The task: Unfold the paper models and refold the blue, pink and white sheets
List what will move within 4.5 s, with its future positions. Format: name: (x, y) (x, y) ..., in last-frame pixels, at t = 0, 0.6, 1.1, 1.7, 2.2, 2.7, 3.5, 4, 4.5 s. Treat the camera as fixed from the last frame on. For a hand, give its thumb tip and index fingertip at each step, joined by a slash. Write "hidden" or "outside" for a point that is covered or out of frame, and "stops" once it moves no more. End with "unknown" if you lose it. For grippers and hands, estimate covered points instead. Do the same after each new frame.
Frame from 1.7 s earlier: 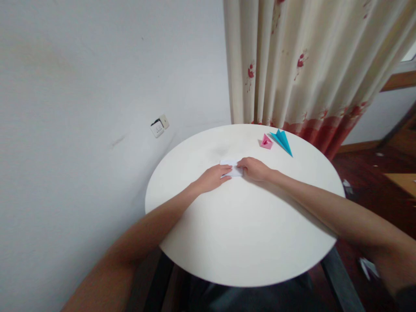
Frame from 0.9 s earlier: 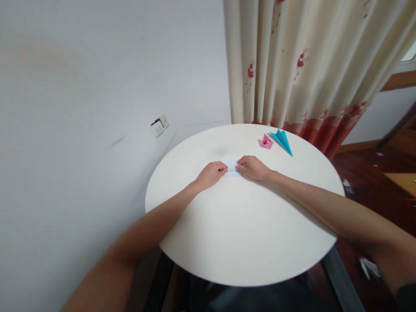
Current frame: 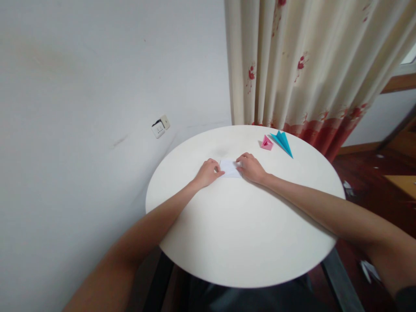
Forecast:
white folded paper: (229, 169) (226, 169) (228, 169) (228, 169) (231, 169) (231, 169) (229, 171) (224, 176) (223, 177)
left hand: (223, 172)/(220, 173) (219, 164)/(221, 159) (221, 173)/(222, 163) (224, 175)/(223, 173) (222, 173)/(222, 174) (223, 174)/(222, 174) (224, 174)/(224, 170) (220, 170)/(219, 164) (222, 170)/(221, 166)
right hand: (239, 167)/(236, 163) (229, 181)/(227, 168) (231, 180)/(229, 165) (231, 179)/(230, 166) (240, 169)/(238, 168) (239, 169)/(238, 168) (234, 179)/(231, 173) (231, 184)/(225, 178) (231, 187)/(225, 181)

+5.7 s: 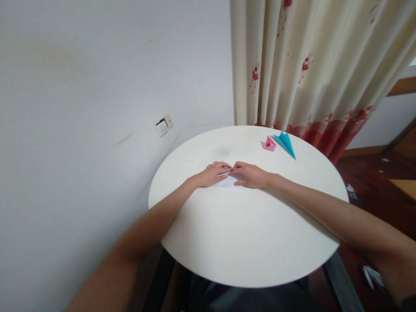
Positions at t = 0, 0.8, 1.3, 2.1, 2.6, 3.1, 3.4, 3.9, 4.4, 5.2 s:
left hand: (228, 177)/(234, 174) (222, 185)/(229, 173) (227, 172)/(232, 167) (232, 178)/(236, 166) (226, 178)/(227, 175) (222, 175)/(228, 173) (224, 170)/(225, 174) (225, 168)/(221, 174) (225, 168)/(222, 174) (225, 164)/(223, 157)
right hand: (235, 185)/(229, 177) (235, 184)/(230, 176) (235, 184)/(228, 178) (240, 177)/(235, 173) (240, 183)/(236, 173) (240, 175)/(236, 173) (241, 171)/(241, 172) (240, 169)/(243, 172) (239, 166)/(242, 171) (237, 164)/(229, 164)

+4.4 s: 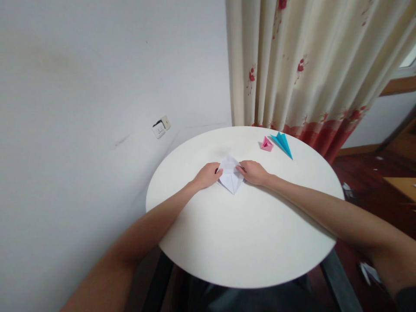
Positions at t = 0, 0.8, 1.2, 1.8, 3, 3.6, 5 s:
white folded paper: (231, 175) (227, 177) (225, 178) (224, 183) (226, 184) (228, 181) (228, 174)
left hand: (223, 169)/(221, 175) (223, 165)/(221, 158) (219, 164)/(219, 152) (225, 173)/(230, 165) (219, 196)/(230, 171) (222, 190)/(232, 174) (226, 170)/(230, 173)
right hand: (237, 167)/(240, 172) (235, 165)/(227, 165) (232, 169)/(226, 166) (231, 182)/(224, 180) (234, 182)/(227, 181) (236, 191)/(227, 177) (242, 173)/(232, 171)

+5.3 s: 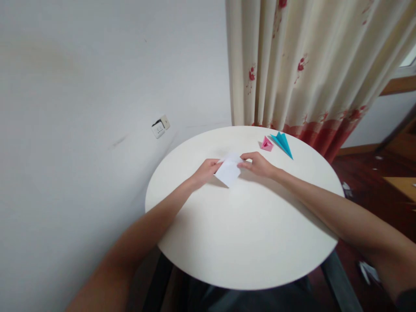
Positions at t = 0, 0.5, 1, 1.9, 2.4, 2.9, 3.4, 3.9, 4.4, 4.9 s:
white folded paper: (228, 171) (237, 182) (232, 177) stops
left hand: (228, 164)/(229, 170) (232, 175)/(229, 158) (227, 175)/(226, 177) (224, 186)/(230, 180) (230, 179)/(239, 177) (231, 181)/(240, 178) (230, 182)/(233, 176) (231, 182)/(240, 183) (227, 191)/(234, 180) (221, 181)/(232, 177)
right hand: (237, 165)/(237, 167) (239, 174)/(236, 170) (236, 177)/(233, 174) (243, 182)/(235, 173) (241, 168)/(241, 169) (245, 168)/(244, 171) (236, 173)/(235, 170) (237, 171)/(236, 164) (237, 161)/(242, 173) (242, 176)/(238, 172)

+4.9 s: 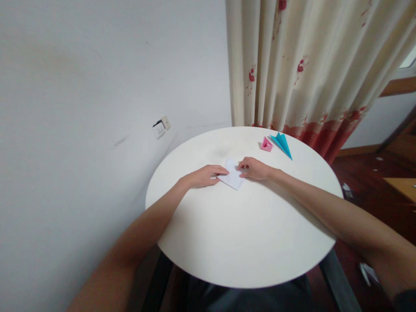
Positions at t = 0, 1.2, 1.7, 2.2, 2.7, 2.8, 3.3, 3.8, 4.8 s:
left hand: (220, 180)/(231, 176) (228, 180)/(223, 182) (228, 183)/(227, 182) (224, 175)/(225, 175) (222, 171)/(223, 170) (222, 171)/(223, 171) (222, 168)/(219, 174) (222, 167)/(224, 161) (226, 173)/(230, 171)
right hand: (241, 176)/(237, 172) (240, 176)/(232, 177) (238, 178)/(232, 176) (235, 171)/(234, 175) (239, 170)/(241, 172) (239, 169)/(242, 173) (235, 162)/(239, 172) (235, 164)/(233, 166) (231, 180)/(225, 174)

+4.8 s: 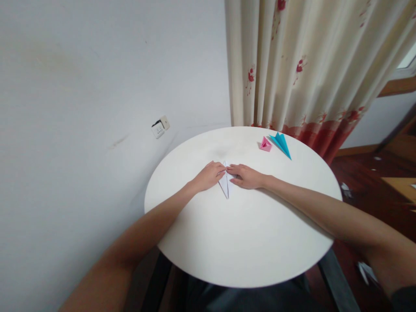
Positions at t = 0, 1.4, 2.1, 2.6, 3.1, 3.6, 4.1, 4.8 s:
left hand: (225, 173)/(230, 172) (220, 170)/(227, 164) (222, 167)/(226, 161) (224, 175)/(226, 172) (225, 178)/(229, 172) (226, 178)/(230, 172) (223, 172)/(227, 166) (227, 173)/(231, 173)
right hand: (231, 181)/(224, 174) (226, 223)/(210, 198) (228, 175)/(221, 174) (231, 178)/(229, 175) (233, 177)/(230, 177) (233, 176)/(231, 176) (232, 177)/(230, 176) (231, 172)/(230, 172)

